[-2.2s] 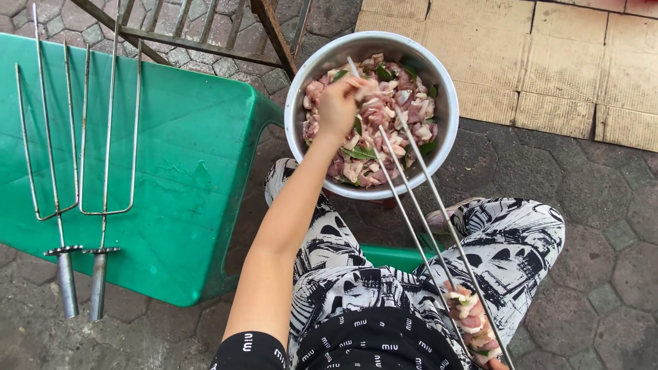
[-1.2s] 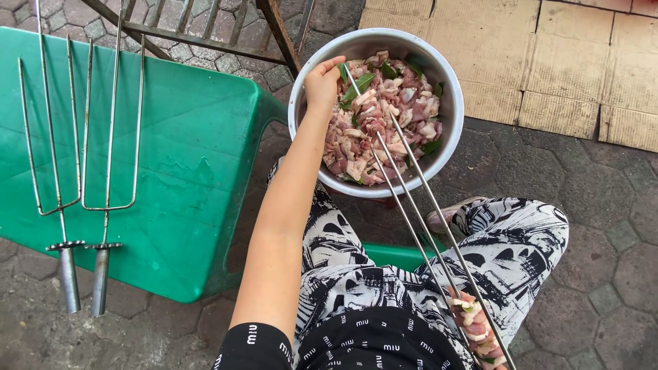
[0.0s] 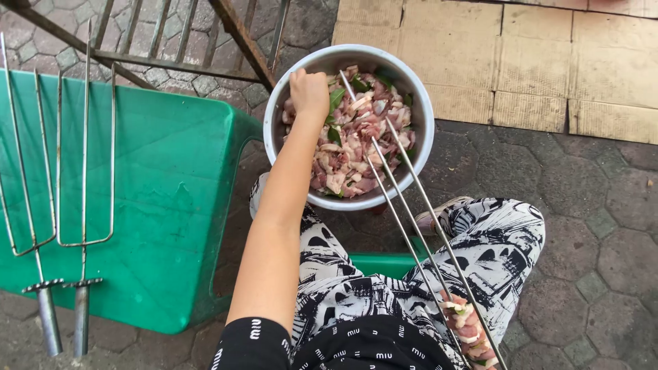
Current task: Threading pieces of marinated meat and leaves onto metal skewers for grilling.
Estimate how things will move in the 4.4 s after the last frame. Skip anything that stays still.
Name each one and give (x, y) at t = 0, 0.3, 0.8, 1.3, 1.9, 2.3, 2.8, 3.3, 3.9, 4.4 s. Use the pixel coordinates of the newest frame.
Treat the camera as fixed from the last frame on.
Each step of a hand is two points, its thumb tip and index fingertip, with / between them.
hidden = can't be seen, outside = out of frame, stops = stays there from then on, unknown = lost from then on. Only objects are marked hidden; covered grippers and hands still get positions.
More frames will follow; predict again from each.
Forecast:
three-pronged metal skewer with meat: (432, 251) (428, 245) (426, 241) (425, 239) (429, 232) (433, 234) (427, 240) (420, 244) stops
small green leaf: (330, 75) (333, 73) (333, 71) (330, 72) (319, 49) (314, 60) (317, 68) (321, 75) (314, 84) (314, 82)
left hand: (319, 83)/(322, 83) (324, 78)/(324, 73) (326, 67)/(333, 56) (321, 67)/(330, 61) (339, 69)/(342, 66) (322, 75)/(313, 75) (321, 90)/(313, 88) (313, 79)/(310, 69) (314, 91)/(316, 78) (308, 81)/(316, 75)
right hand: (460, 308)/(446, 298) (459, 299)/(447, 291) (459, 292)/(446, 289) (470, 295)/(444, 285) (463, 290)/(445, 280) (462, 305)/(447, 284) (454, 303)/(444, 287) (461, 286)/(434, 283) (458, 286)/(436, 286) (470, 291)/(436, 284)

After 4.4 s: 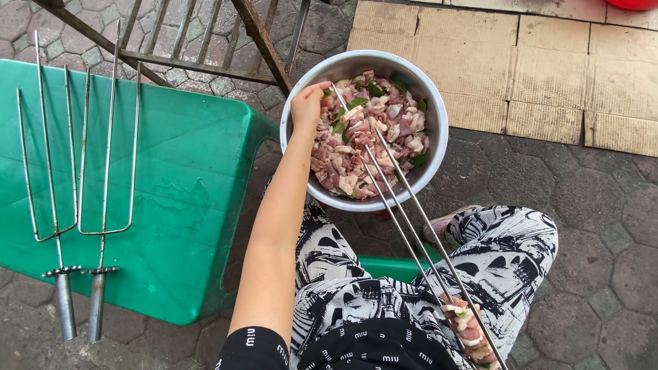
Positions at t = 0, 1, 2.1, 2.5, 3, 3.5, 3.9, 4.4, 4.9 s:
three-pronged metal skewer with meat: (425, 254) (452, 243) (425, 253) (427, 240) (428, 246) (421, 254) (415, 233) (413, 194) (428, 197)
fatty meat piece: hidden hidden (335, 79) (363, 95) hidden hidden hidden hidden hidden
pink meat piece: hidden hidden hidden hidden (327, 102) (322, 79) (338, 88) hidden hidden
left hand: (321, 91)/(329, 86) (381, 144)/(379, 129) (329, 80)/(333, 75) (354, 90)/(354, 94) (328, 104)/(331, 98) (320, 76)/(327, 70) (328, 77)/(341, 78) (391, 148)/(406, 157) (399, 160)/(427, 163)
right hand: (474, 305)/(441, 296) (478, 305)/(470, 299) (446, 299)/(459, 307) (454, 290)/(444, 286) (455, 297)/(448, 297) (451, 306)/(437, 294) (459, 282)/(432, 274) (454, 297)/(454, 282) (454, 278)/(456, 262)

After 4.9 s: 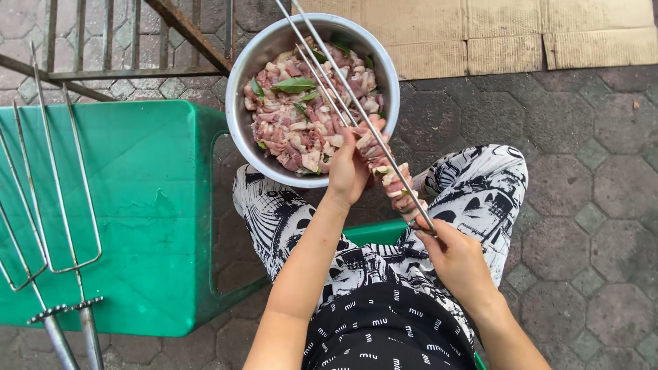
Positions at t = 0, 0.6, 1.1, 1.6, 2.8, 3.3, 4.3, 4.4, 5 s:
three-pronged metal skewer with meat: (379, 161) (362, 164) (351, 142) (373, 149) (399, 204) (392, 188) (393, 200) (384, 190) (385, 198)
small meat piece: hidden hidden hidden hidden (268, 85) (282, 76) hidden hidden hidden
left hand: (344, 130)/(373, 127) (326, 136)/(356, 149) (300, 154)/(300, 143) (262, 129)/(259, 118) (261, 80)/(270, 74) (284, 81)/(279, 70) (265, 73)/(275, 66) (267, 76)/(271, 63) (254, 68)/(258, 61)
right hand: (419, 236)/(419, 220) (409, 244)/(409, 228) (402, 238)/(402, 223) (426, 257)/(424, 242) (403, 213)/(411, 212) (396, 195)/(401, 201) (392, 206)/(405, 209) (389, 204)/(405, 207) (383, 206)/(389, 209)

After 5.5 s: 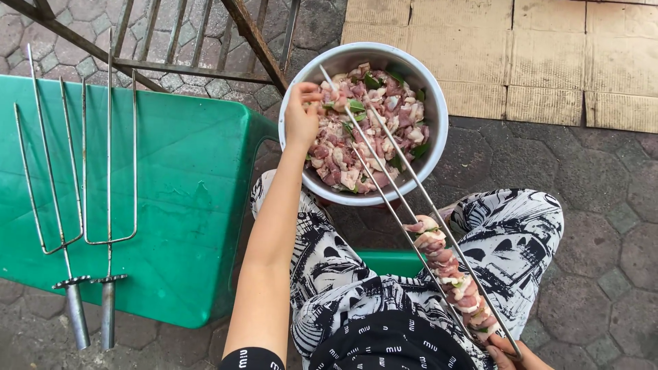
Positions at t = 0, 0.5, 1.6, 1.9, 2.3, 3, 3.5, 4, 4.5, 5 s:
three-pronged metal skewer with meat: (415, 220) (424, 222) (420, 231) (417, 239) (416, 240) (415, 234) (419, 244) (423, 226) (427, 235) (425, 237)
small pink meat piece: hidden hidden (321, 122) (312, 98) (307, 97) (325, 117) hidden hidden hidden hidden
pink meat piece: hidden hidden hidden hidden hidden hidden (299, 106) (325, 109) hidden hidden
left hand: (320, 105)/(322, 93) (351, 138)/(356, 132) (317, 121)/(314, 118) (306, 95)/(309, 92) (304, 91)/(308, 89) (319, 116)/(322, 113) (291, 100)/(295, 93) (319, 113)/(312, 99) (311, 102)/(314, 94) (300, 95)/(306, 91)
right hand: (411, 227)/(418, 233) (423, 225)/(432, 232) (420, 237)/(429, 240) (416, 246)/(426, 248) (411, 249)/(421, 249) (412, 241)/(422, 244) (417, 245)/(424, 249) (422, 236)/(431, 237) (430, 245)/(440, 248) (428, 247)/(436, 250)

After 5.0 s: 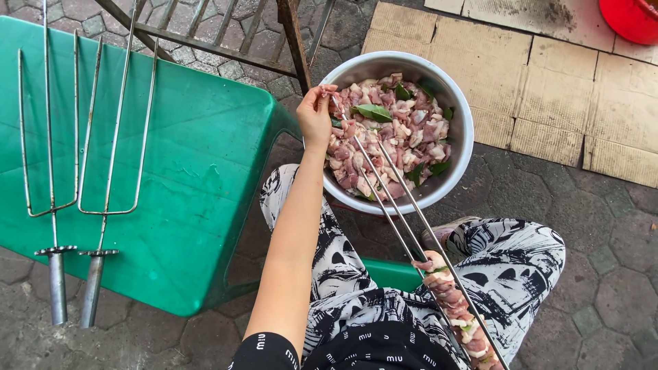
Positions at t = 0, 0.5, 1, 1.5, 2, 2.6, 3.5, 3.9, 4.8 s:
three-pronged metal skewer with meat: (422, 251) (432, 247) (428, 258) (431, 250) (428, 255) (429, 256) (439, 252) stops
pink meat piece: hidden (351, 142) (330, 100) (350, 104) hidden hidden hidden hidden hidden
left hand: (328, 90)/(335, 88) (349, 153)/(350, 144) (326, 97)/(330, 88) (342, 107)/(338, 93) (328, 90)/(333, 81) (335, 91)/(341, 82) (363, 114)/(376, 107) (335, 113)/(335, 111) (363, 115)/(366, 110)
right hand: (424, 261)/(431, 265) (429, 252)/(433, 261) (430, 268)/(439, 272) (429, 259)/(438, 264) (427, 266)/(434, 270) (431, 263)/(440, 267) (436, 258)/(447, 262) (436, 256)/(446, 261) (439, 253)/(449, 257)

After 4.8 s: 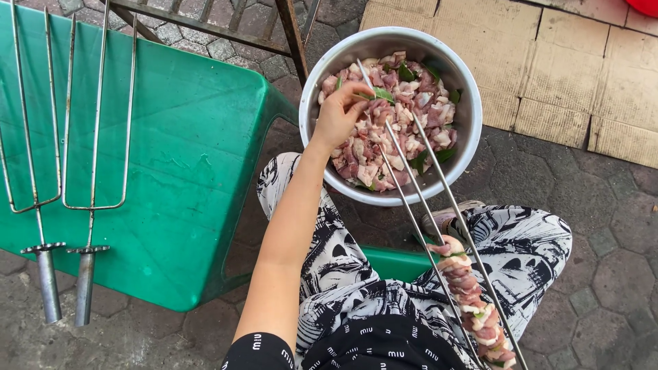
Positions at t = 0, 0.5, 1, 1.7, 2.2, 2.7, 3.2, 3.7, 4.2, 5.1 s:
three-pronged metal skewer with meat: (441, 239) (439, 241) (433, 246) (431, 250) (435, 234) (438, 245) (433, 254) (437, 240) (433, 242) (444, 230)
pale fatty meat strip: hidden (345, 120) (344, 109) (338, 81) (363, 98) hidden hidden hidden hidden hidden
dark pink meat chunk: hidden hidden hidden hidden hidden hidden hidden hidden (337, 86) (391, 109)
left hand: (363, 103)/(367, 97) (347, 125)/(346, 116) (352, 110)/(347, 108) (338, 75)/(342, 76) (373, 101)/(361, 72) (335, 85)/(339, 81) (331, 74)/(337, 62) (352, 103)/(360, 117) (340, 83)/(344, 78) (375, 96)/(387, 91)
right hand: (439, 244)/(450, 249) (436, 247)/(447, 251) (431, 252)/(444, 258) (426, 255)/(440, 263) (426, 239)/(453, 254) (431, 245)/(444, 251) (429, 254)/(440, 258) (431, 238)/(443, 248) (431, 245)/(441, 251) (442, 235)/(451, 242)

